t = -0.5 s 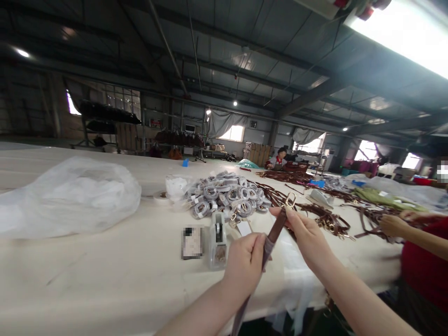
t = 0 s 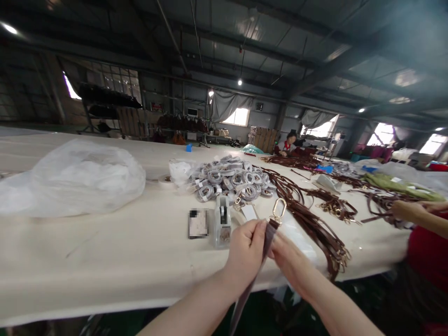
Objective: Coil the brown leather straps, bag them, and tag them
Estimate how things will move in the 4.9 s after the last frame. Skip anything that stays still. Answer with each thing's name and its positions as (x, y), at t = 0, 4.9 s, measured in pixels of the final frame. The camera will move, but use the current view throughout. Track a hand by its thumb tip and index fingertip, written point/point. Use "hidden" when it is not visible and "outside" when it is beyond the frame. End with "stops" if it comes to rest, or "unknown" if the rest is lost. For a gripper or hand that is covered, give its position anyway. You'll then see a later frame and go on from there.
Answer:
brown leather strap in clear plastic sleeve: (258, 266) (231, 296)
left hand: (265, 221)/(270, 241) (228, 279)/(235, 323)

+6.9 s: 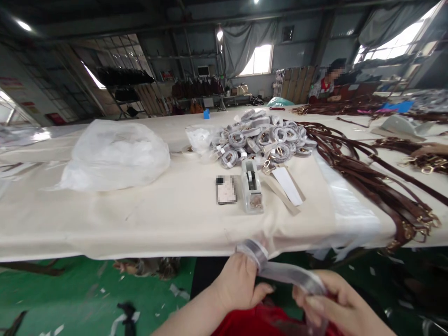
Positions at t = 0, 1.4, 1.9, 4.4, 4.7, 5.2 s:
brown leather strap in clear plastic sleeve: (270, 267) (265, 260) (266, 296) (276, 300) outside outside
white paper tag strip: (288, 186) (288, 186) (288, 186) (286, 199) (297, 309) (297, 329)
left hand: (269, 286)/(265, 256) (274, 280)/(259, 262) (259, 264)/(273, 313) (274, 291)/(274, 311) (277, 292)/(278, 319) (286, 297)/(284, 326)

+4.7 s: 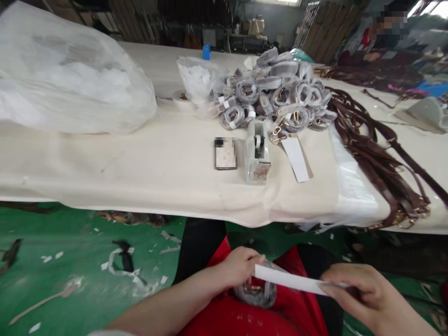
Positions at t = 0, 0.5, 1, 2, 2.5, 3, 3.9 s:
brown leather strap in clear plastic sleeve: (255, 290) (259, 293) (259, 298) (270, 325) (263, 319) (270, 317) (276, 319)
white paper tag strip: (290, 280) (290, 298) (280, 299) (284, 306) (278, 291) (279, 290) (282, 298)
left hand: (265, 256)/(261, 274) (273, 261)/(266, 279) (271, 266)/(271, 276) (276, 300)/(275, 313) (269, 284)/(264, 304) (270, 284)/(270, 293) (274, 306)/(269, 282)
right hand: (323, 283)/(326, 295) (305, 299)/(312, 317) (283, 288)/(285, 301) (268, 276)/(270, 289) (278, 268)/(273, 280) (277, 287)/(268, 285) (275, 292)/(278, 296)

